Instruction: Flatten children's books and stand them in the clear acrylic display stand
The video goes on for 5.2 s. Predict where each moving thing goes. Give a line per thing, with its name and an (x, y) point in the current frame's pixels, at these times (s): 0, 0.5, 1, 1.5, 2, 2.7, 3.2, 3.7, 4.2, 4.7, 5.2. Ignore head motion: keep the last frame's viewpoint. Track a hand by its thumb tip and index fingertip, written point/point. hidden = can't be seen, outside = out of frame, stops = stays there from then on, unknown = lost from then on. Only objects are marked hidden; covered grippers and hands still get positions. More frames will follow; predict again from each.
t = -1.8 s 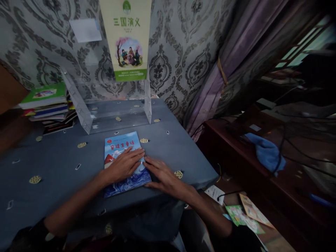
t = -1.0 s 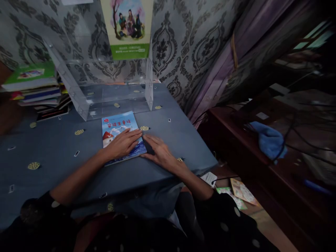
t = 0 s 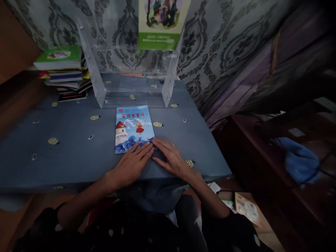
blue children's fairy tale book: (134, 128) (134, 128) (134, 128) (134, 128) (134, 128) (134, 128) (144, 143) (144, 145) (143, 147) (144, 147) (141, 146)
left hand: (143, 160)/(154, 150) (128, 165)/(139, 151) (123, 166)/(130, 152) (121, 161)/(127, 148) (121, 156)/(127, 145) (122, 147)/(127, 136) (128, 166)/(132, 159) (130, 137)/(133, 125) (135, 127)/(140, 118) (136, 126)/(141, 118) (130, 126)/(133, 118)
right hand: (154, 157)/(150, 140) (143, 163)/(137, 148) (114, 167)/(110, 150) (112, 155)/(109, 143) (113, 143)/(109, 134) (119, 132)/(115, 125) (130, 152)/(120, 142) (130, 137)/(127, 125) (135, 127)/(136, 117) (138, 126)/(139, 117) (131, 126)/(130, 118)

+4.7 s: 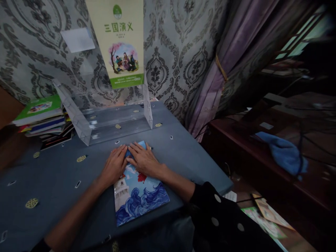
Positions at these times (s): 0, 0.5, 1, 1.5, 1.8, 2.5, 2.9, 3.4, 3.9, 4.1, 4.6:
blue children's fairy tale book: (138, 180) (134, 179) (133, 178) (135, 182) (136, 183) (133, 178) (131, 176) stops
left hand: (126, 158)/(129, 147) (120, 159)/(121, 149) (123, 156)/(126, 146) (120, 157)/(119, 154) (116, 163)/(116, 158) (113, 165)/(113, 158) (114, 163)/(114, 159) (118, 163)/(121, 156) stops
right hand: (126, 159)/(126, 148) (119, 160)/(118, 150) (123, 155)/(124, 146) (117, 154)/(113, 150) (109, 159)/(105, 153) (112, 166)/(110, 160) (115, 166)/(114, 158) (117, 176)/(119, 159) (114, 189)/(118, 162) (114, 199)/(118, 164) (124, 207)/(116, 171)

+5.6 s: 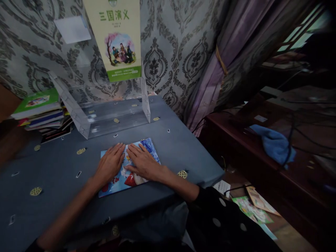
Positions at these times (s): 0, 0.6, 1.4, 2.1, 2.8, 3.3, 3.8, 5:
blue children's fairy tale book: (130, 166) (130, 166) (130, 166) (119, 168) (122, 172) stops
left hand: (124, 154)/(126, 146) (131, 153)/(133, 145) (142, 150)/(145, 142) (133, 142)/(135, 134) (124, 143)/(122, 139) (124, 144)/(127, 138) (127, 145)/(131, 138) (138, 150)/(142, 141)
right hand: (124, 168)/(125, 151) (132, 161)/(134, 147) (144, 156)/(143, 143) (137, 147)/(133, 140) (133, 148)/(126, 143) (127, 148)/(126, 140) (130, 148)/(129, 139) (140, 153)/(139, 142)

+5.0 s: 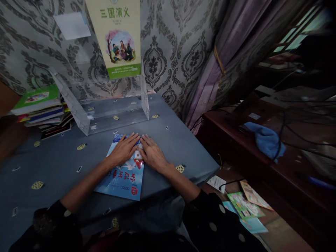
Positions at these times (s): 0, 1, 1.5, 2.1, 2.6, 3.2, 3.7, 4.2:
blue children's fairy tale book: (123, 166) (122, 162) (120, 165) (120, 165) (125, 185) (116, 180) (94, 156) (120, 154)
left hand: (137, 146)/(141, 138) (122, 140)/(122, 132) (128, 146)/(130, 137) (137, 164)/(140, 151) (146, 193)/(149, 169) (118, 209)/(134, 181) (63, 162)/(77, 149) (101, 150)/(100, 143)
right hand: (139, 149)/(138, 139) (126, 140)/(120, 138) (133, 153)/(127, 148) (140, 173)/(135, 159) (154, 198)/(142, 185) (135, 192)/(128, 179) (125, 152)/(128, 150) (137, 139)/(135, 136)

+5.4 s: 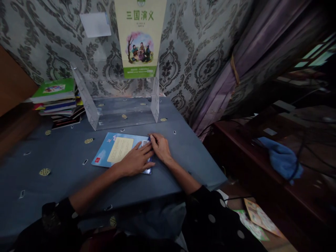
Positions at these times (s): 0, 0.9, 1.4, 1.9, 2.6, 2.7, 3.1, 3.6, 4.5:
blue children's fairy tale book: (124, 152) (125, 157) (124, 167) (93, 184) (84, 192) (84, 193) (88, 186) (96, 165) (131, 94)
left hand: (155, 164)/(157, 151) (123, 161)/(129, 149) (121, 158)/(127, 151) (118, 155)/(126, 155) (102, 173)/(106, 167) (102, 173)/(106, 168) (91, 171)/(104, 160) (78, 152)/(97, 136) (114, 84)/(117, 81)
right hand: (151, 136)/(146, 136) (147, 142)/(145, 143) (141, 161)/(148, 167) (106, 175)/(111, 178) (98, 177)/(103, 179) (100, 174)/(107, 175) (100, 166)/(106, 166) (119, 155)/(119, 153) (150, 83)/(151, 78)

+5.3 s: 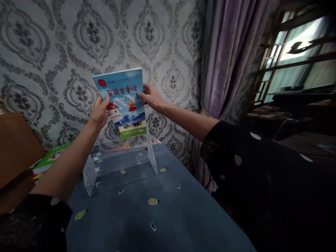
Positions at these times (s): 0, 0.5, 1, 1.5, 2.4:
blue children's fairy tale book: (123, 98) (124, 100) (127, 100) (130, 109) (130, 116)
left hand: (111, 95)/(110, 92) (112, 95)/(112, 89) (115, 90)/(116, 85) (119, 104)/(119, 100) (122, 117)/(121, 113)
right hand: (135, 92)/(138, 90) (136, 95)/(138, 94) (138, 95)/(142, 95) (140, 104)/(143, 103) (142, 113)/(142, 117)

